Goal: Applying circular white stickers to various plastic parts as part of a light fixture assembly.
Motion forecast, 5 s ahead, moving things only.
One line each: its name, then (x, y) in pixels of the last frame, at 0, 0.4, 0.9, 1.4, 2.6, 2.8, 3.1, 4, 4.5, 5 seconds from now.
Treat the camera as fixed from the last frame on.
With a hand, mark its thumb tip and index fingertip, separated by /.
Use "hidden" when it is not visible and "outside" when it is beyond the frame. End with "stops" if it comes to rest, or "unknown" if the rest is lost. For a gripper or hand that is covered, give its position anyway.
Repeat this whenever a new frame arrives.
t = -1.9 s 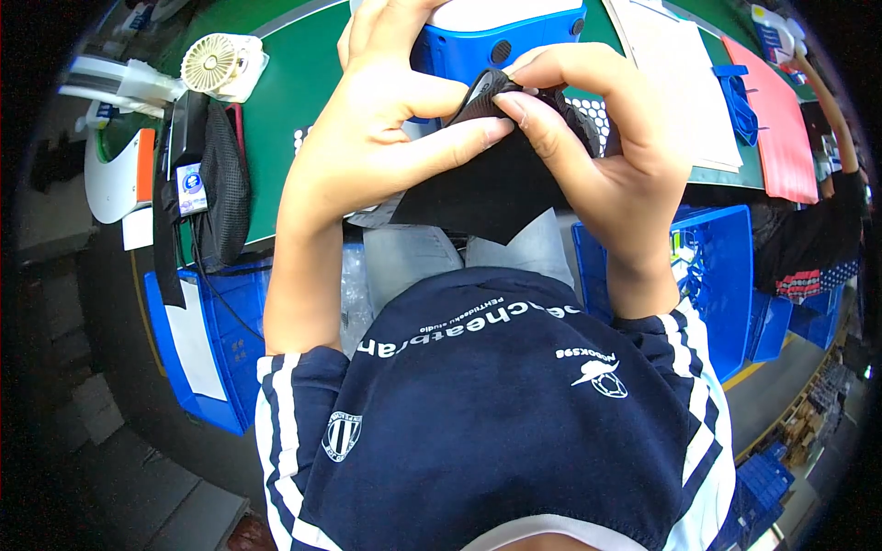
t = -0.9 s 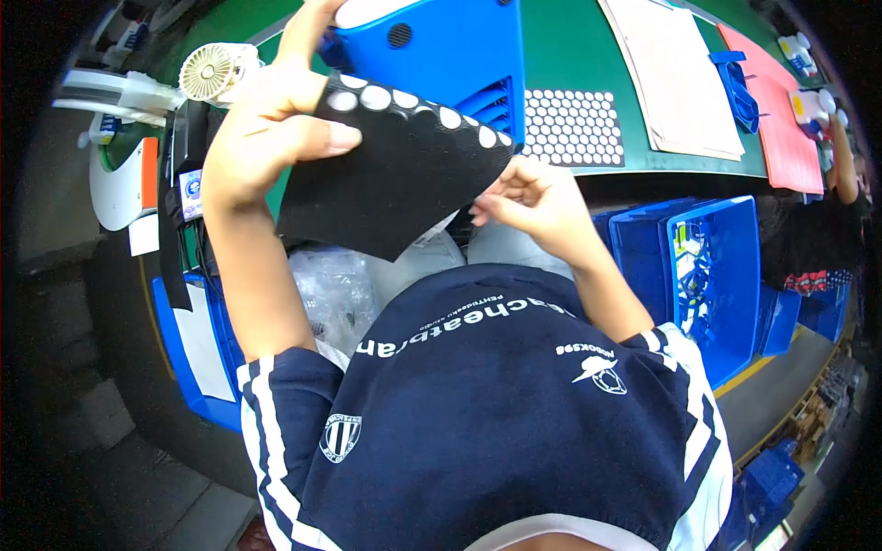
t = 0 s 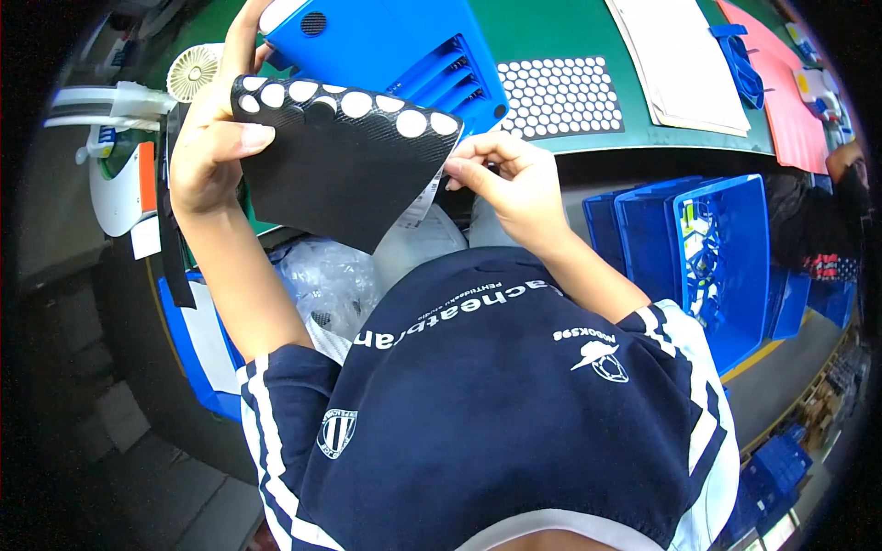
black sheet of round adhesive pads: (345, 158) (347, 156) (353, 155) (357, 146) (343, 159) (346, 157) (345, 156) (332, 176) (368, 187) (356, 155)
blue and white toy projector lamp: (386, 52) (387, 50) (390, 47) (397, 40) (392, 46) (393, 45) (392, 44) (373, 56) (394, 50) (383, 34)
left hand: (331, 126)/outside (350, 119)/outside (349, 120)/outside (343, 118)/outside (342, 121)/outside (343, 121)/outside (340, 124)/outside (248, 159)/(281, 109) (266, 183)/(305, 139) (269, 161)/(298, 132)
right hand: (450, 165)/(449, 161) (447, 165)/(461, 159) (456, 165)/(483, 154) (446, 177)/(461, 146) (440, 175)/(449, 156) (438, 173)/(450, 155) (437, 172)/(452, 156) (436, 184)/(429, 166) (451, 185)/(446, 173) (447, 173)/(444, 151)

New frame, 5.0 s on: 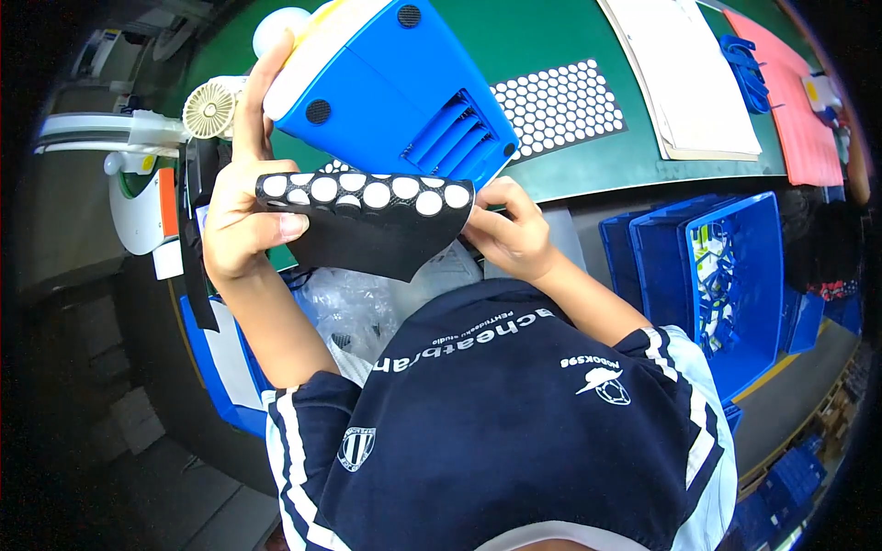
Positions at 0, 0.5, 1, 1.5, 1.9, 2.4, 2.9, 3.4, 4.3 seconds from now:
black sheet of round adhesive pads: (365, 220) (364, 211) (362, 189) (352, 192) (357, 184) (355, 193) (360, 191) (380, 165) (383, 152)
blue and white toy projector lamp: (386, 91) (385, 90) (387, 77) (390, 88) (397, 87) (394, 96) (398, 93) (480, 120) (498, 121)
left hand: (285, 229)/(310, 197) (288, 221)/(319, 175) (287, 192)/(309, 133) (306, 177)/(296, 35) (294, 179)/(312, 42) (292, 179)/(320, 55) (323, 192)/(290, 43) (354, 166)/(316, 9) (307, 150)/(290, 38)
right hand: (457, 221)/(452, 203) (454, 219)/(449, 212) (455, 216)/(454, 208) (448, 208)/(467, 183) (445, 202)/(463, 184) (469, 184)/(460, 182) (472, 180)/(474, 180) (478, 192)/(482, 188) (474, 186)/(495, 184)

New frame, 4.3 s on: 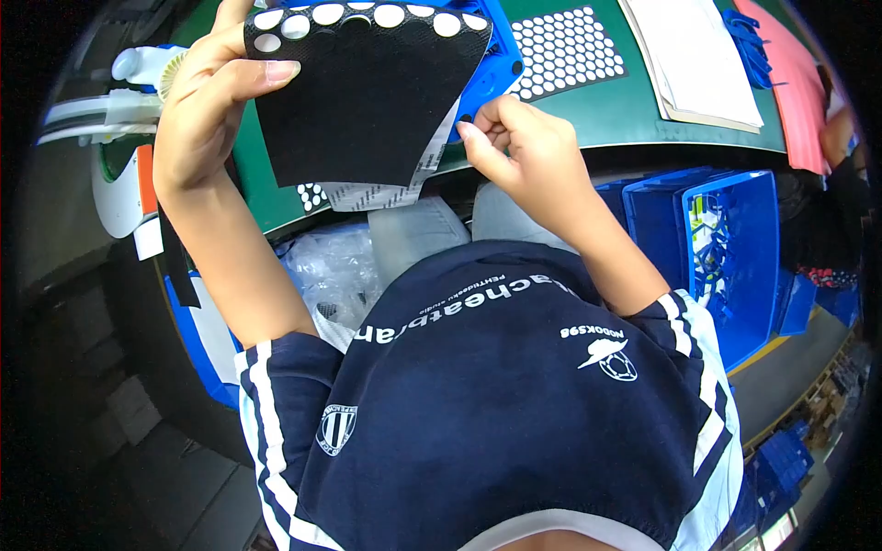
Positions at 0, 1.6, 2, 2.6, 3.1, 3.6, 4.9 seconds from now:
black sheet of round adhesive pads: (361, 96) (368, 94) (357, 103) (347, 103) (277, 141) (285, 132) (334, 97)
blue and white toy projector lamp: (489, 62) (449, 76) (472, 78) (452, 84) (365, 68) (367, 60) (458, 52)
left hand: (274, 94)/outside (304, 56)/outside (226, 59)/(265, 21) (218, 74)/(255, 8) (163, 138)/(228, 29) (185, 119)/(216, 12) (197, 102)/(236, 11)
right hand: (462, 134)/(485, 133) (456, 144)/(484, 130) (453, 147)/(484, 142) (454, 147)/(478, 149) (424, 159)/(415, 156) (422, 159)/(413, 152) (519, 74)/(501, 40)

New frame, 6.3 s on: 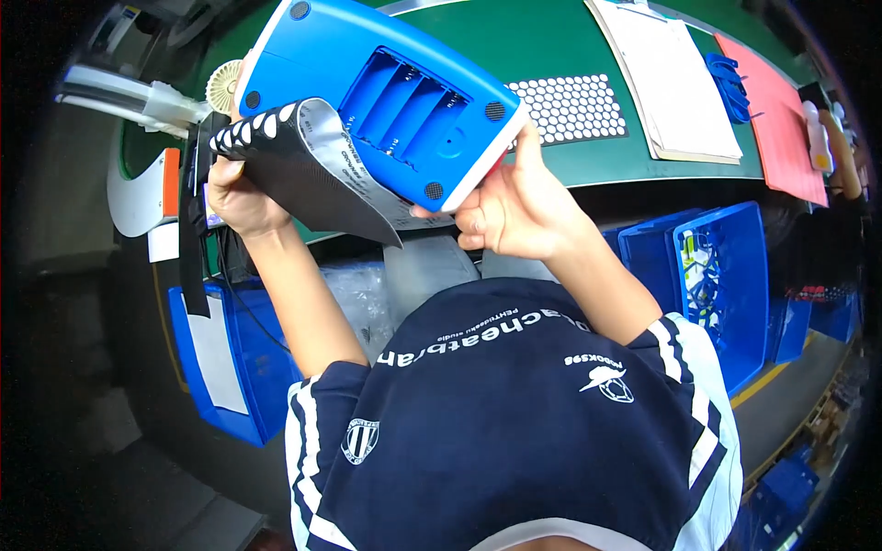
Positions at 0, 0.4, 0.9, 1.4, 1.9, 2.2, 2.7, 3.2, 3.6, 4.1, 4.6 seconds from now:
black sheet of round adhesive pads: (310, 168) (283, 206) (287, 272) (272, 112) (329, 117) (314, 117) (391, 163) (511, 156) (499, 142) (526, 159) (529, 156)
blue and white toy projector lamp: (383, 96) (374, 133) (384, 125) outside outside outside outside outside outside outside hidden
blue and white toy projector lamp: hidden hidden outside outside outside outside outside (434, 5) (441, 16) (509, 31) (534, 32)
left hand: (228, 179)/(244, 89) (215, 210)/(222, 163) (226, 190)/(238, 196) (216, 93)/(245, 34) (283, 114)/(302, 88) (257, 111)/(275, 84) (333, 172)/(370, 127) (516, 128)/(498, 108) (494, 115)/(487, 85) (517, 138)/(511, 101) (517, 139)/(504, 98)
right hand: (529, 106)/(422, 151) (530, 127)/(420, 194) (518, 87)/(430, 133) outside outside outside outside outside (547, 93)/(539, 47) (603, 46)/(603, 43) (577, 48)/(569, 42)

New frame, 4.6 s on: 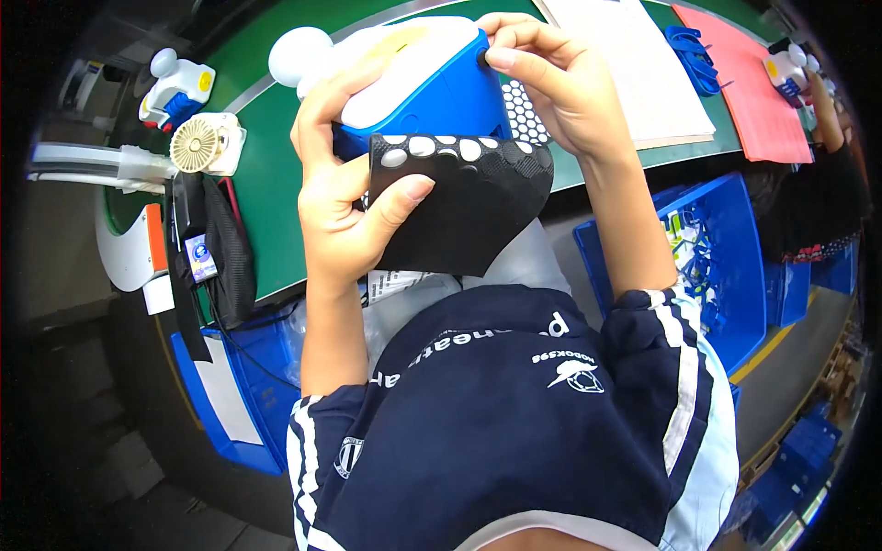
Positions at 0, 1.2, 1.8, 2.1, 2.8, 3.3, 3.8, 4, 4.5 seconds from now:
black sheet of round adhesive pads: (455, 201) (478, 213) (482, 214) (469, 205) (449, 236) (433, 251) (439, 247) (437, 250) (432, 221)
blue and white toy projector lamp: (416, 85) (421, 97) (438, 101) (442, 98) (435, 124) (438, 132) (431, 135) (430, 135) (420, 119)
left hand: (438, 188)/(423, 143) (466, 203)/(450, 161) (475, 204)/(460, 164) (449, 192)/(430, 156) (391, 240)/(392, 181) (388, 239)/(307, 98) (381, 251)/(387, 203) (380, 255)/(387, 208) (398, 224)/(388, 184)
right hand: (501, 63)/(493, 57) (530, 70)/(525, 28) (537, 177)/(542, 146) (525, 170)/(536, 150) (518, 182)/(511, 177) (518, 179)/(511, 178) (518, 180)/(513, 175) (517, 177)/(519, 169) (518, 218)/(532, 159)

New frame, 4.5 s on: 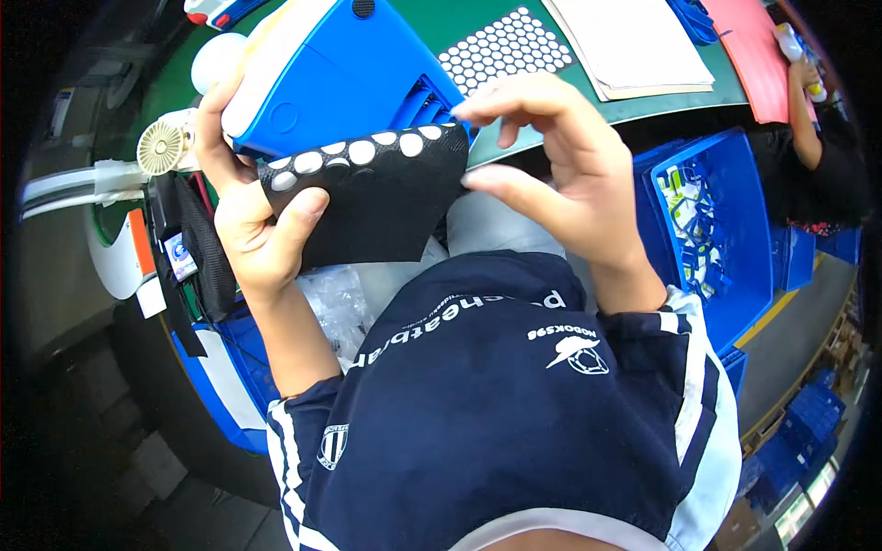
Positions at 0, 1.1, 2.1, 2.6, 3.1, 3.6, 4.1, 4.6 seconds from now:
black sheet of round adhesive pads: (372, 193) (384, 218) (387, 218) (388, 216) (412, 195) (399, 205) (355, 260) (356, 257)
blue and white toy projector lamp: (345, 80) (338, 78) (336, 87) (332, 91) (344, 52) (348, 60) (377, 100) (380, 105)
left hand: (332, 201)/(319, 158) (366, 217)/(363, 167) (381, 240)/(365, 198) (381, 235)/(366, 183) (397, 193)/(389, 150) (369, 196)/(350, 177) (299, 257)/(296, 232) (294, 252)/(314, 224)
right hand: (472, 178)/(481, 106) (405, 118)/(401, 94) (378, 92)/(376, 77) (371, 71)/(404, 58) (424, 172)/(425, 138) (476, 142)/(490, 130) (465, 192)/(459, 192) (451, 204)/(448, 201)

